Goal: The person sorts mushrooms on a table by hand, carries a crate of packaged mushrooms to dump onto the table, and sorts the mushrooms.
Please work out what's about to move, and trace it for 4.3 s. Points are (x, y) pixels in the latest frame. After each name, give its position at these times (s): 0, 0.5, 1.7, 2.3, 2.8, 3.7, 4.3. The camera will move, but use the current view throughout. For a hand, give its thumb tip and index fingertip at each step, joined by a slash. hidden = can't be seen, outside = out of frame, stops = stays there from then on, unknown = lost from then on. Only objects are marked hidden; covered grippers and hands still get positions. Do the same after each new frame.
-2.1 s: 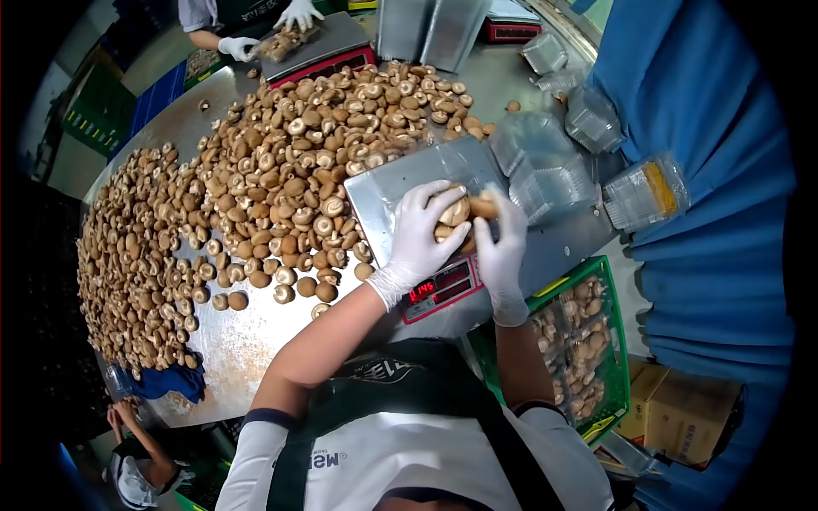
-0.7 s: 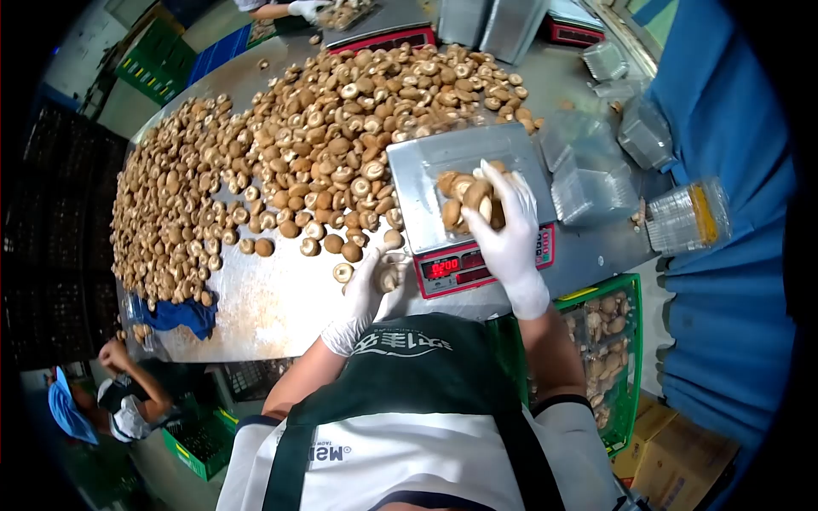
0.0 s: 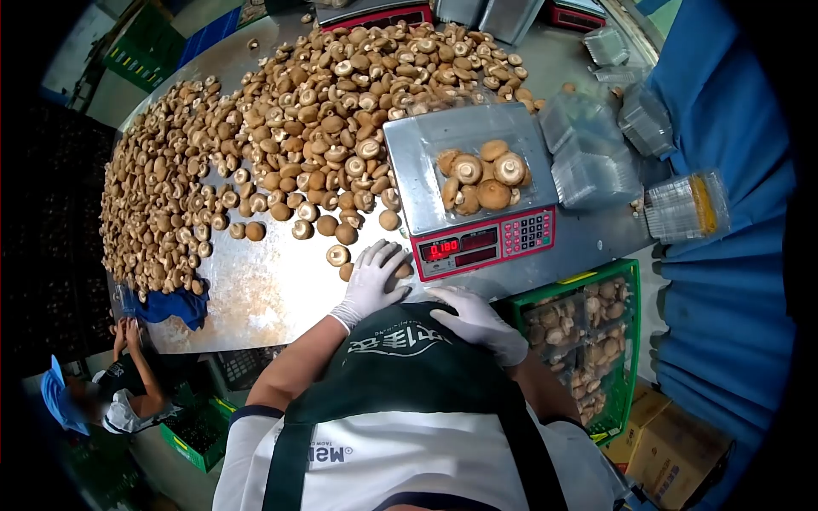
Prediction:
clear plastic clamshell box: (482, 175) (475, 176) (479, 184) (562, 289) (619, 351) hidden hidden
clear plastic clamshell box: (593, 171) (593, 171) (593, 171) (593, 171) (593, 171) (593, 171) (576, 149)
left hand: (403, 287)/(405, 250) (399, 128)/(396, 129) (435, 227)/(432, 218) (498, 308)/(507, 307) (553, 329)/(567, 325) (435, 286)/(440, 276) (347, 302)/(349, 294)
right hand: (435, 314)/(431, 290) (502, 183)/(496, 161) (528, 206)/(526, 198) (590, 279)/(563, 245) (636, 376)/(632, 357) (622, 199)/(619, 194) (590, 177)/(585, 167)

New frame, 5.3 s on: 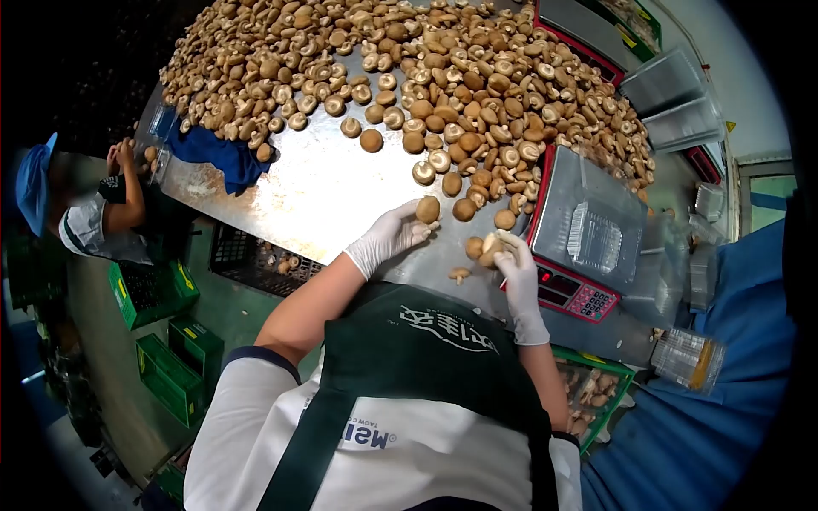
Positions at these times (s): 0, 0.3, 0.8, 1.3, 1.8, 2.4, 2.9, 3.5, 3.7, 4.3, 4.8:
handful of shiitake mushrooms: (428, 210) (414, 222) (414, 237) (453, 263) (437, 251) (415, 236) (407, 237) (402, 219) (398, 214) (394, 214) (387, 205)
small bunch of shiitake mushrooms: (492, 249) (517, 263) (486, 256) (480, 271) (486, 244) hidden hidden hidden hidden hidden hidden
left hand: (416, 203)/(433, 207) (402, 207)/(426, 218) (405, 222)/(423, 233) (465, 251)/(473, 248) (450, 222)/(448, 202) (407, 203)/(430, 212) (400, 207)/(432, 214) (398, 201)/(426, 199) (392, 195)/(419, 194) (385, 193)/(410, 191) (380, 182)/(405, 180)
right hand: (498, 253)/(499, 233) (519, 253)/(513, 241) (487, 241)/(481, 230) (479, 258)/(473, 242) (496, 231)/(490, 216) (473, 190)/(480, 180) (476, 190)/(481, 169) (514, 149)/(518, 140) (510, 159)/(517, 140) (455, 160)/(473, 156) (446, 159)/(443, 144)

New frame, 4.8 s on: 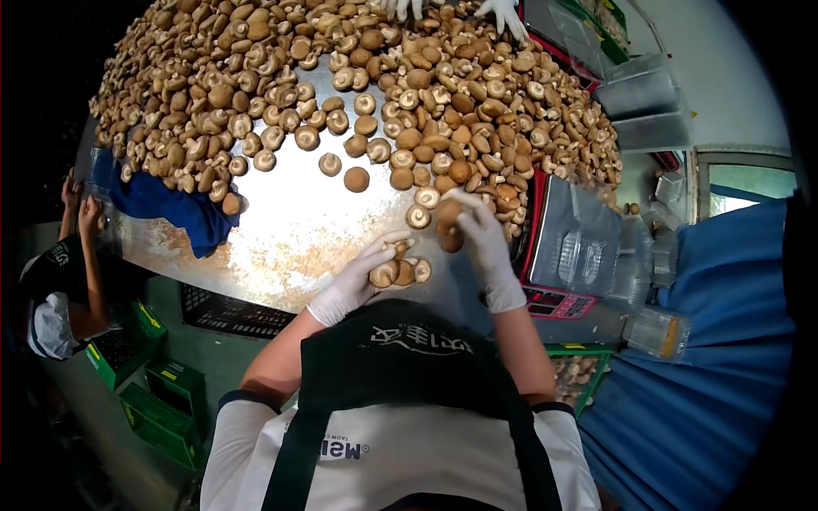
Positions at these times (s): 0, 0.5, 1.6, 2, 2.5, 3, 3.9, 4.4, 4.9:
handful of shiitake mushrooms: (399, 267) (397, 245) (396, 222) (378, 223) (357, 213) (364, 219) (357, 205) (343, 211) (334, 213)
left hand: (391, 247)/(409, 233) (387, 221)/(406, 219) (381, 207)/(394, 203) (367, 209)/(385, 211) (339, 194)/(353, 189) (344, 201)/(362, 198) (339, 191)/(356, 186) (322, 193)/(338, 189) (313, 201)/(331, 193)
right hand: (459, 216)/(451, 195) (447, 173)/(450, 163) (414, 222)/(412, 196) (387, 223)/(381, 194) (445, 167)/(448, 152) (464, 140)/(449, 143) (414, 78)/(423, 65) (454, 57)/(440, 61) (382, 116)/(386, 115)

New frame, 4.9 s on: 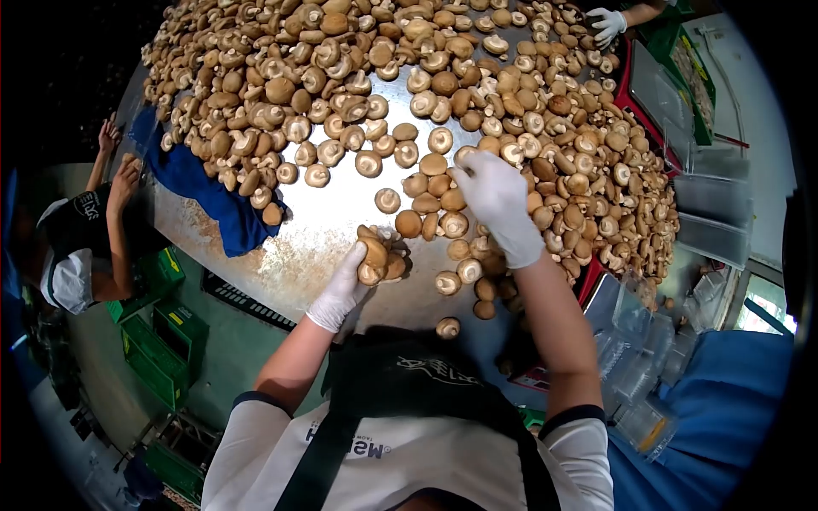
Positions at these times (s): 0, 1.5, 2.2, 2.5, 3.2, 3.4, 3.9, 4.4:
handful of shiitake mushrooms: (380, 255) (366, 254) (325, 251) (216, 242) (322, 241) (352, 248) (360, 250) (368, 253)
brown shiitake mushroom: hidden (554, 177) (497, 176) (301, 347) hidden hidden hidden hidden
left hand: (360, 240)/(382, 229) (344, 239)/(370, 228) (288, 240)/(324, 226) (177, 257)/(210, 223) (289, 229)/(323, 210) (326, 234)/(360, 225) (332, 233)/(364, 219) (345, 236)/(374, 224)
right hand: (458, 171)/(462, 168) (545, 183)/(554, 171) (498, 194)/(512, 182) (321, 351)/(310, 319) (594, 204)/(610, 202) (564, 211)/(575, 196) (618, 188)/(626, 181) (613, 177)/(610, 171)

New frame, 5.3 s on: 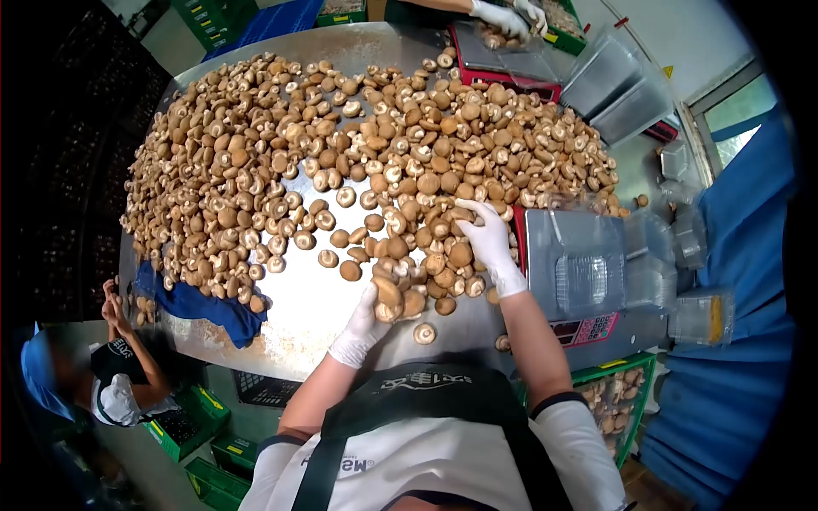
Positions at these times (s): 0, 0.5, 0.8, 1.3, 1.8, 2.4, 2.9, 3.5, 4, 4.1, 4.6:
handful of shiitake mushrooms: (397, 293) (401, 299) (404, 309) (561, 290) (600, 280) (588, 278) stops
brown shiitake mushroom: (460, 215) (464, 238) (470, 248) (579, 285) hidden hidden hidden hidden hidden hidden hidden
handful of shiitake mushrooms: hidden hidden hidden hidden hidden hidden (419, 320) (396, 308) (395, 295) stops
left hand: (368, 281)/(395, 268) (368, 292)/(402, 279) (377, 299)/(406, 288) (577, 317)/(575, 271) (605, 298)/(612, 256) (425, 318)/(428, 306) (409, 298)/(426, 293) (390, 299)/(400, 287) (390, 286)/(397, 270) stops
right hand: (462, 222)/(461, 202) (478, 248)/(467, 222) (471, 262)/(484, 216) (594, 296)/(581, 270) (627, 274)/(628, 260) (482, 235)/(486, 216) (459, 255)/(459, 238) (431, 177)/(434, 160) (439, 233)/(436, 219) (439, 233)/(439, 218) (458, 167)/(452, 160)

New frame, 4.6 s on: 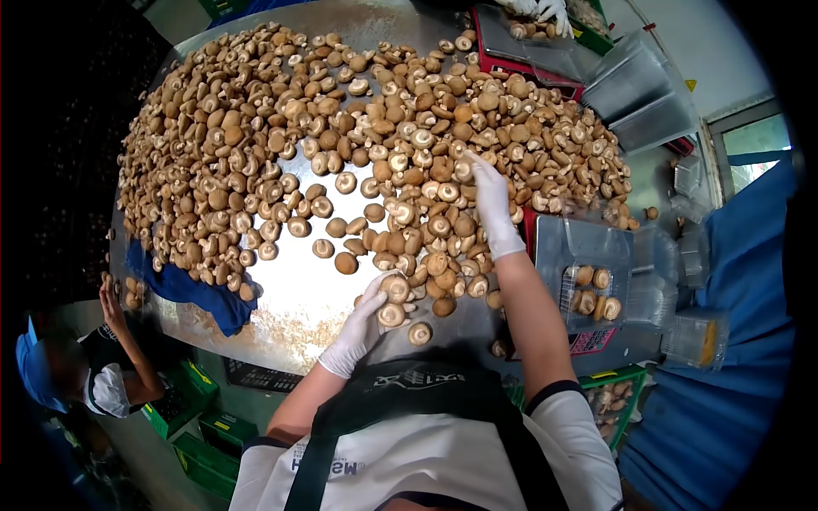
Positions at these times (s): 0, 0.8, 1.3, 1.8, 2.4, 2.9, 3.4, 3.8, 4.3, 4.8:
handful of shiitake mushrooms: (394, 300) (399, 295) (391, 291) (386, 292) (381, 288) (399, 278) (582, 287) (593, 291) stops
small bunch of shiitake mushrooms: hidden (453, 139) (445, 135) (475, 169) (424, 126) (488, 238) (623, 308) (613, 292) stops
left hand: (384, 289)/(397, 273) (381, 274)/(403, 267) (373, 269)/(396, 261) (365, 274)/(389, 265) (355, 268)/(383, 257) (375, 258)/(407, 245) (610, 312)/(614, 279) (583, 330)/(599, 307) (419, 352)/(422, 336) (438, 270)/(444, 257)
right hand: (471, 164)/(465, 154) (445, 141)/(456, 127) (429, 128)/(432, 127) (482, 160)/(465, 149) (408, 138)/(406, 118) (515, 240)/(471, 212) (652, 321)/(647, 285) (650, 309)/(655, 289) (469, 198)/(481, 185) (458, 194)/(485, 179)

